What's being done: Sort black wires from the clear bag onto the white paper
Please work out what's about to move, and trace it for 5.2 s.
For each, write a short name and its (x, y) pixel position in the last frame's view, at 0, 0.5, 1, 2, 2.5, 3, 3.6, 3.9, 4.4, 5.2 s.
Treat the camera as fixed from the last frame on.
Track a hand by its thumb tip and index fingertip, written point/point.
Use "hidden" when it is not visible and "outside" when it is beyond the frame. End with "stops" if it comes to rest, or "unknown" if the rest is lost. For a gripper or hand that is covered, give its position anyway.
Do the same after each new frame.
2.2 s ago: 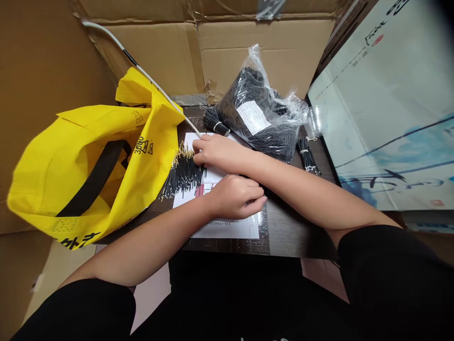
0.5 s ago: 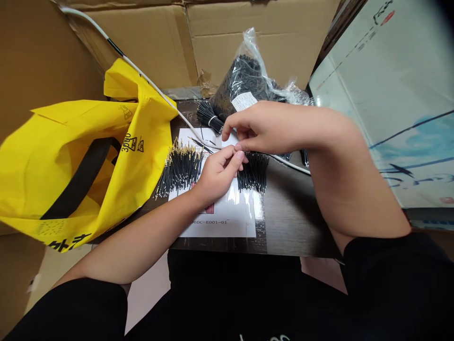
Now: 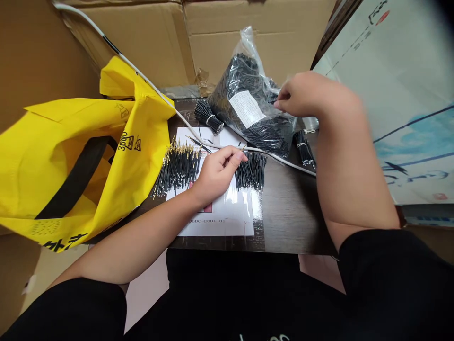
thin black wire with gold tip: (238, 152) (238, 158) (239, 162) (239, 163) (239, 161) stops
short black sleeve tube: hidden hidden hidden (299, 51) (252, 151) stops
left hand: (241, 154)/(246, 162) (246, 159)/(245, 170) (250, 163)/(249, 173) (250, 164)/(250, 166) (248, 162)/(248, 163) stops
right hand: (278, 108)/(280, 108) (269, 110)/(269, 109) (274, 108)/(275, 106) (312, 48)/(302, 49) (256, 146)/(256, 146) (258, 157)/(258, 155) stops

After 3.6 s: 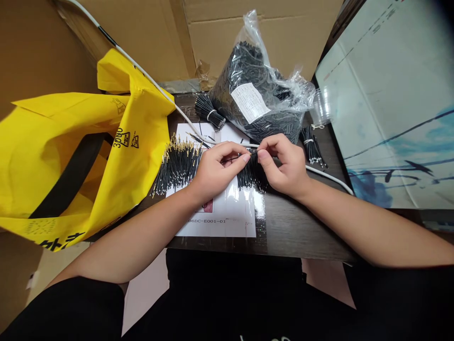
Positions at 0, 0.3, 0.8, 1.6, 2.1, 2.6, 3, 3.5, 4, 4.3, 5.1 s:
right hand: (259, 155)/(259, 154) (258, 156)/(259, 155) (259, 156)/(259, 155) (258, 154)/(258, 155) (258, 151)/(254, 149) (258, 151)/(253, 148) (258, 153)/(251, 146) (255, 152)/(253, 152) (256, 155)/(246, 149) (254, 154)/(246, 151) (257, 151)/(254, 152)

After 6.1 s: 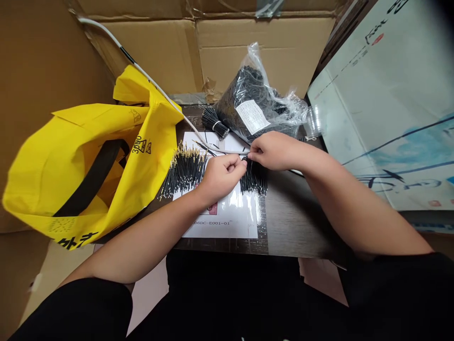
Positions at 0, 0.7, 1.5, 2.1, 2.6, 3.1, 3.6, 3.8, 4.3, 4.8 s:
thin black wire with gold tip: hidden hidden hidden (224, 154) (234, 177) (235, 176) (240, 158) (240, 156) (240, 150) (246, 155)
left hand: (244, 163)/(236, 177) (255, 186)/(237, 194) (257, 194)/(237, 204) (251, 178)/(232, 190) (248, 175)/(236, 185) (248, 170)/(242, 182) (245, 161)/(242, 179) (246, 158)/(245, 175) (234, 148)/(247, 158) (241, 156)/(257, 152)
right hand: (250, 157)/(256, 162) (227, 153)/(224, 155) (200, 160)/(200, 163) (221, 142)/(209, 143) (241, 169)/(239, 175) (236, 169)/(228, 164) (247, 153)/(234, 152) (245, 155)/(234, 158) (267, 114)/(266, 116) (275, 112)/(273, 112)

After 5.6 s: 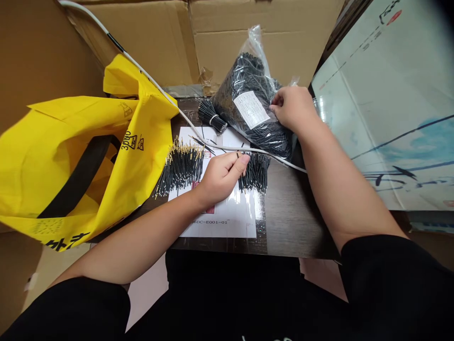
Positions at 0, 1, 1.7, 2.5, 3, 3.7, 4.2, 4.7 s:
thin black wire with gold tip: (239, 154) (245, 157) (249, 153) (250, 154) (247, 155) (252, 165) (252, 165) (250, 161)
short black sleeve tube: hidden hidden hidden (257, 132) (259, 155) (263, 161) (261, 159) (257, 158)
left hand: (250, 156)/(243, 177) (253, 163)/(259, 152) (246, 157)/(258, 151) (247, 158)/(258, 152) (247, 157)/(255, 154) (257, 173)/(261, 162) (255, 168)/(254, 168) (255, 167)/(254, 167)
right hand: (272, 109)/(272, 107) (274, 106)/(272, 112) (283, 111)/(276, 113) (262, 131)/(267, 131) (264, 157)/(264, 153) (267, 157)/(269, 155) (265, 160)/(264, 157) (260, 161)/(261, 158)

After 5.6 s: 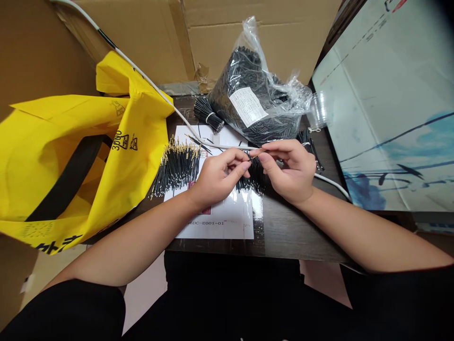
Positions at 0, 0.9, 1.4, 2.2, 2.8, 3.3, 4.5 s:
thin black wire with gold tip: (248, 159) (247, 159) (245, 156) (246, 157) (246, 155) (238, 157) (241, 160)
left hand: (250, 166)/(248, 166) (250, 165)/(248, 168) (253, 161)/(248, 166) (254, 162)/(251, 157) (254, 157)/(245, 161) (246, 150)/(239, 153) (243, 152)/(237, 146)
right hand: (260, 158)/(264, 149) (255, 161)/(251, 159) (255, 162)/(247, 149) (256, 159)/(246, 151) (255, 158)/(251, 144) (243, 167)/(243, 169) (245, 165)/(249, 168)

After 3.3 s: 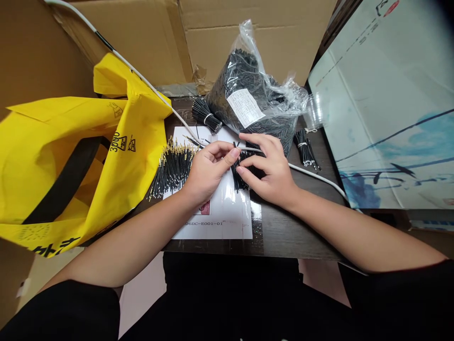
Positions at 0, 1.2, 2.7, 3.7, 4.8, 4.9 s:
thin black wire with gold tip: hidden hidden hidden (196, 147) (207, 152) (215, 156)
left hand: (243, 151)/(237, 154) (241, 153)/(235, 147) (238, 146)/(243, 145) (251, 214)/(226, 207) (248, 201)/(226, 199) (248, 196)/(224, 196)
right hand: (241, 167)/(241, 170) (243, 166)/(247, 169) (251, 172)/(254, 175) (215, 146)/(206, 153) (210, 153)/(207, 156) (223, 162)/(216, 157)

